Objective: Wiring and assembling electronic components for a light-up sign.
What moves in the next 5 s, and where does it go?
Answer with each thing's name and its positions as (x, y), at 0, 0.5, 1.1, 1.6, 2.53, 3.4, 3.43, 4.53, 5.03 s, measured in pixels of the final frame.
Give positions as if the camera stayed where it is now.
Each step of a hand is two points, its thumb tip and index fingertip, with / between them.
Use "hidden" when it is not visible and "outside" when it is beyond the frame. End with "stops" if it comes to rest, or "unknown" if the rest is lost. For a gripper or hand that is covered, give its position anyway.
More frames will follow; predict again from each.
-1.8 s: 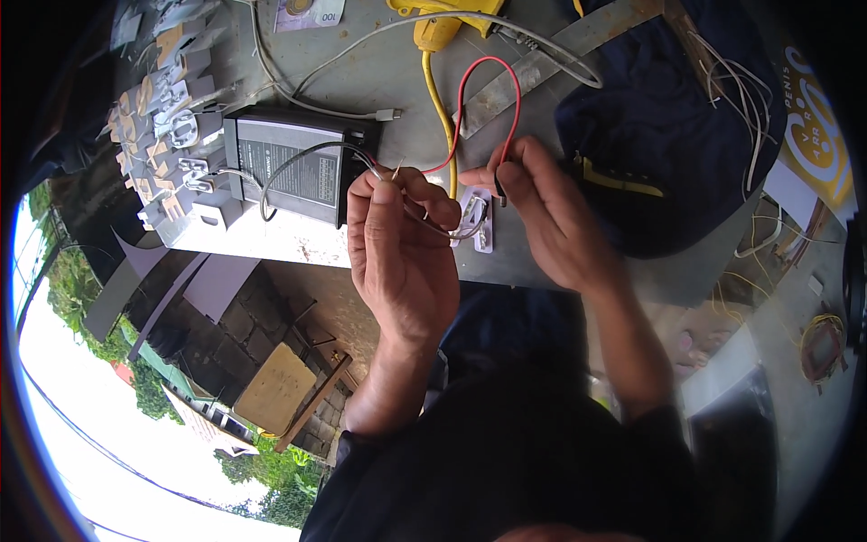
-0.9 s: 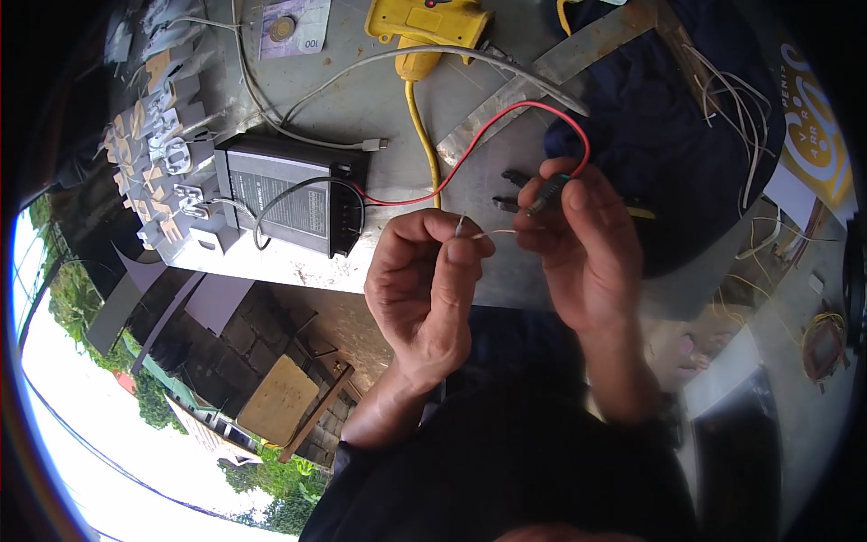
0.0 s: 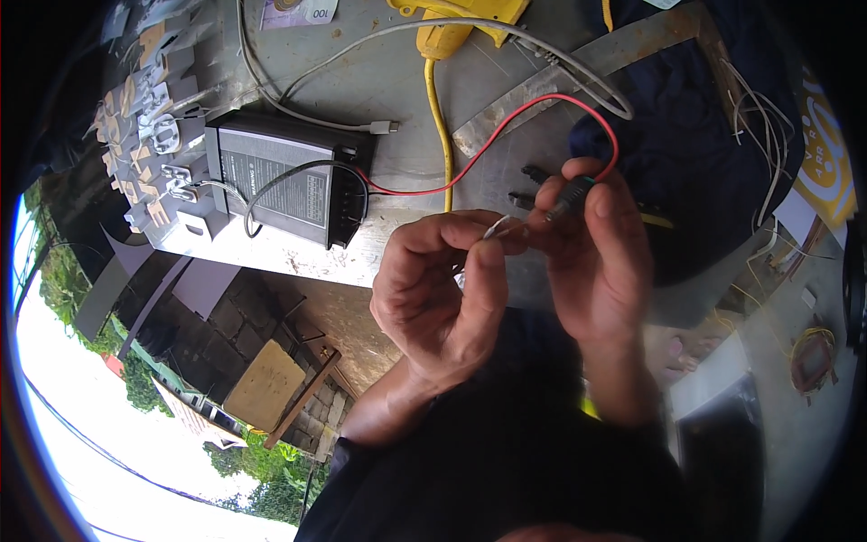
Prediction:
red power lead with barrel plug: (570, 196) (564, 199) (538, 205) (527, 213) (519, 214) (513, 218) (514, 218) (590, 168) (590, 168)
white LED letter A with wires: (462, 276) (460, 275) (476, 257) (472, 251) (486, 275) (488, 280) (488, 280) (431, 314) (553, 510)
left hand: (491, 247)/(475, 227) (482, 242)/(471, 228) (486, 238)/(470, 221) (482, 239)/(489, 217) (475, 245)/(491, 224) (463, 243)/(482, 223) (464, 243)/(481, 223) (492, 324)/(509, 321) (546, 486)/(550, 481)
right hand: (607, 194)/(579, 159) (596, 198)/(573, 163) (555, 208)/(553, 171) (548, 208)/(531, 184) (534, 199)/(525, 192) (532, 200)/(520, 191) (531, 200)/(519, 192) (606, 281)/(639, 242) (576, 529)/(567, 536)

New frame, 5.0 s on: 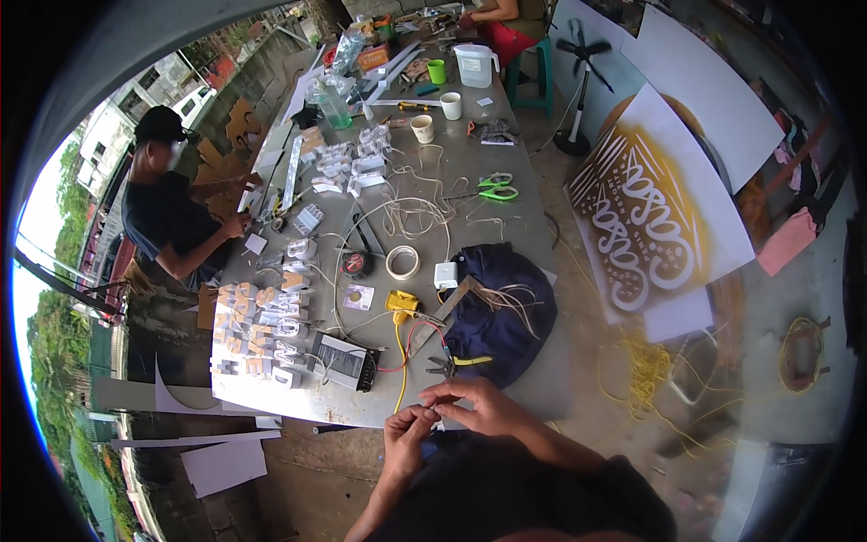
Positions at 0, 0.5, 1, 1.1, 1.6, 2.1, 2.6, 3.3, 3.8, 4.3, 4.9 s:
white LED letter A with wires: (436, 421) (456, 407) (428, 398) (414, 393) (327, 345) (303, 343) (304, 345) (301, 314) (299, 261) (297, 273) (300, 273)
left hand: (430, 412)/(435, 417) (435, 395)/(441, 401) (500, 392)/(480, 350) (471, 390)/(441, 341) (312, 354)/(329, 347) (294, 348)/(299, 346) (290, 348)/(299, 347) (294, 399)/(311, 400) (371, 493)/(385, 500) (384, 481)/(392, 488) (384, 482)/(392, 488)
right hand: (439, 407)/(428, 394) (451, 421)/(441, 392) (442, 416)/(437, 400) (437, 400)/(432, 386) (331, 344)/(332, 333) (315, 368)/(314, 336) (311, 362)/(301, 332) (304, 335)/(304, 303) (306, 275)/(308, 246) (304, 279)/(302, 263) (307, 279)/(304, 263)

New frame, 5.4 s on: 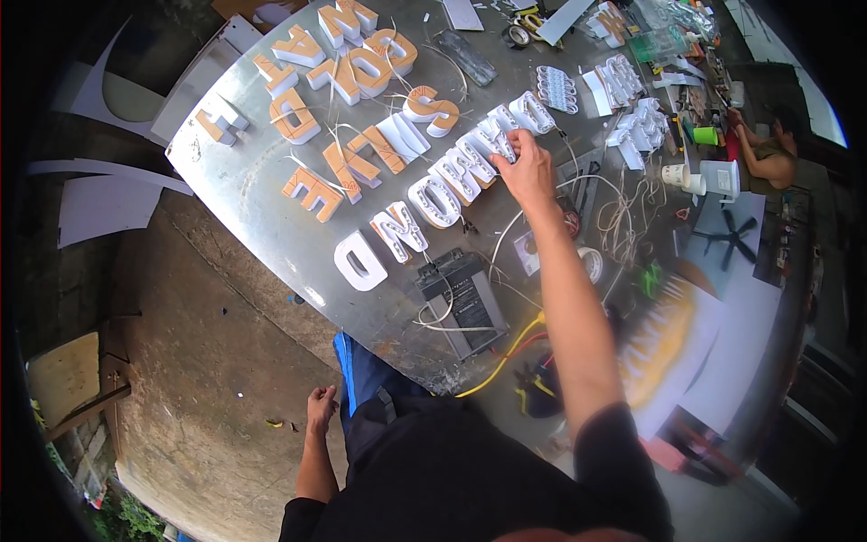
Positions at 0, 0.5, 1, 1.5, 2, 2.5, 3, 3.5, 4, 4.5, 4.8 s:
white LED letter M with wires: (465, 169) (465, 169) (462, 169) (463, 168) (463, 166) (480, 183) (442, 439) (499, 455) (540, 458) (585, 502) (578, 512)
left hand: (334, 386)/(333, 392) (332, 381)/(332, 386) (332, 383)/(332, 389) (332, 379)/(332, 384) (330, 379)/(329, 384) (322, 373)/(320, 377) (389, 417)/(416, 393) (485, 440)/(479, 435) (533, 463)/(530, 456) (590, 506)/(586, 479) (615, 501)/(614, 486)
right hand: (494, 155)/(510, 136) (491, 171)/(504, 148) (486, 178)/(490, 156) (485, 179)/(491, 157) (486, 179)/(493, 160) (513, 201)/(524, 180) (478, 438)/(475, 429) (531, 463)/(541, 456) (569, 454)/(557, 448) (601, 495)/(595, 493) (581, 504)/(583, 501)

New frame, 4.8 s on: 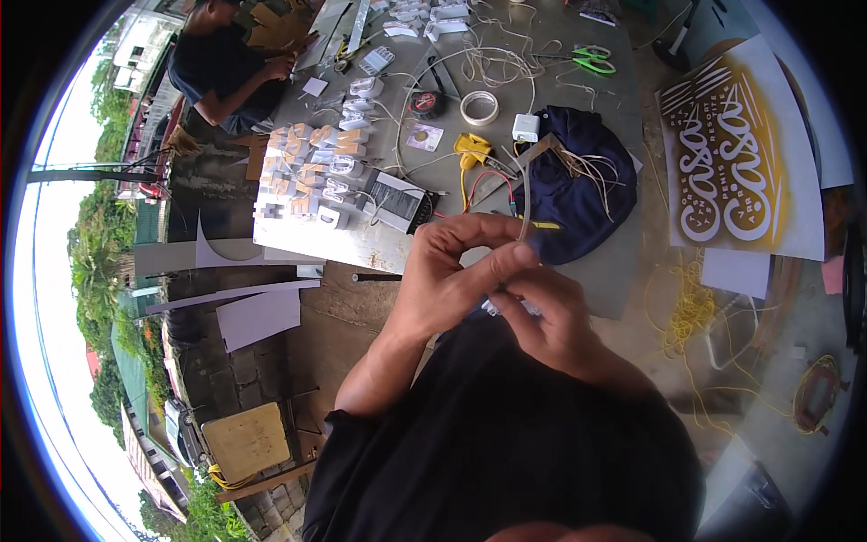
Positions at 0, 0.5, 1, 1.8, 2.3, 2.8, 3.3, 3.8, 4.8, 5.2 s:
red power lead with barrel plug: (509, 208) (509, 208) (509, 208) (509, 208) (509, 208) (509, 208) (515, 208) (513, 212) (481, 215) (483, 218)
white LED letter M with wires: (493, 306) (480, 313) (448, 256) (373, 267) (376, 250) (425, 237) (450, 240) (459, 228) (460, 215) (462, 219)
left hand: (518, 247)/(522, 231) (474, 218)/(490, 217) (471, 282)/(476, 277) (403, 299)/(404, 287) (398, 296)/(397, 285) (419, 262)/(423, 254) (455, 259)/(455, 250) (447, 232)/(453, 224) (427, 197)/(433, 191) (436, 199)/(442, 195)
right hand: (499, 293)/(505, 289) (489, 301)/(494, 293) (499, 294)/(502, 247) (420, 285)/(412, 273) (414, 283)/(418, 273) (458, 286)/(449, 278) (510, 211)/(523, 203) (509, 201)/(512, 203) (484, 203)/(479, 208) (483, 208)/(480, 213)

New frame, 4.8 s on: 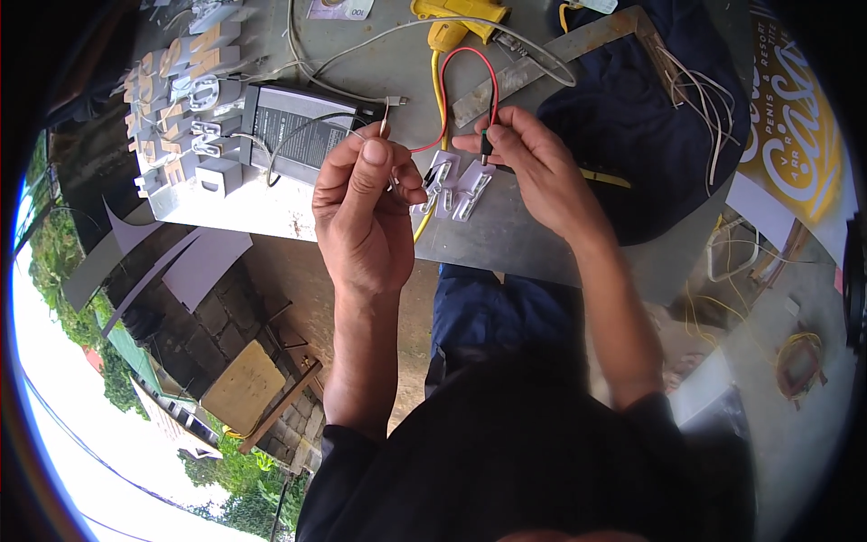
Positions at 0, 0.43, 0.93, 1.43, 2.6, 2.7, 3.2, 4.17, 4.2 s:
red power lead with barrel plug: (486, 145) (490, 150) (529, 136) (522, 134) (510, 139) (506, 140) (493, 148) (484, 151) (483, 151)
white LED letter M with wires: (454, 187) (458, 197) (478, 191) (480, 172) (473, 178) (473, 179) (461, 188) (454, 187) (454, 187)
left hand: (362, 150)/(376, 128) (386, 149)/(399, 131) (475, 165)/(470, 151) (466, 169)/(461, 161) (457, 172)/(454, 164) (458, 170)/(455, 160) (453, 153)/(463, 152) (446, 164)/(444, 144) (444, 164)/(442, 145)
right hand: (495, 125)/(481, 131) (491, 136)/(482, 139) (559, 121)/(531, 113) (555, 114)/(525, 109) (534, 121)/(518, 112) (527, 124)/(517, 113) (507, 134)/(501, 126) (498, 133)/(491, 124) (499, 133)/(492, 124)

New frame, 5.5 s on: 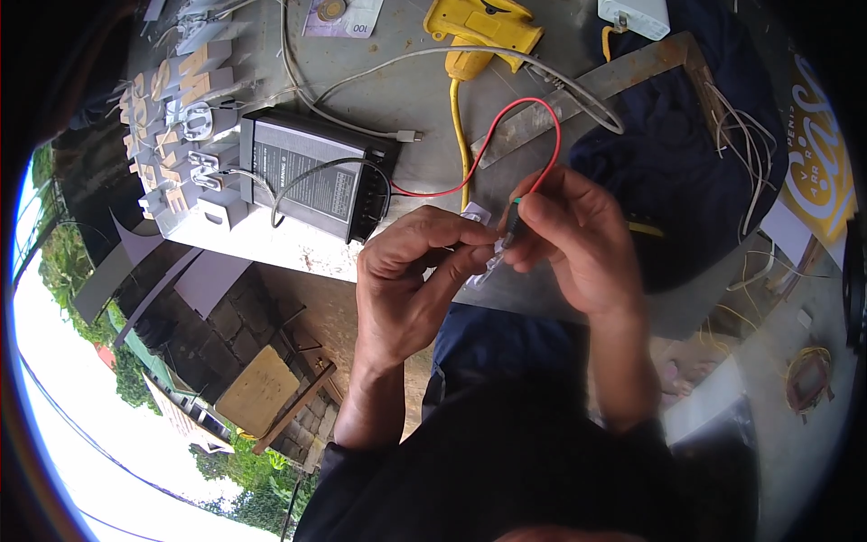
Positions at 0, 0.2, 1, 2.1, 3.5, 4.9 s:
red power lead with barrel plug: (512, 217) (511, 218) (505, 216) (578, 178) (263, 167) (263, 167)
white LED letter M with wires: (484, 252) (484, 252) (485, 255) hidden (177, 86) (183, 96)
left hand: (485, 251)/(486, 234) (488, 255)/(490, 236) (473, 254)/(487, 237) (496, 293)/(472, 246) (163, 261)/(162, 243) (213, 119)/(173, 115)
right hand: (532, 196)/(522, 202) (527, 197)/(518, 203) (522, 198)/(516, 199) (565, 233)/(583, 185) (223, 43)/(229, 40) unknown

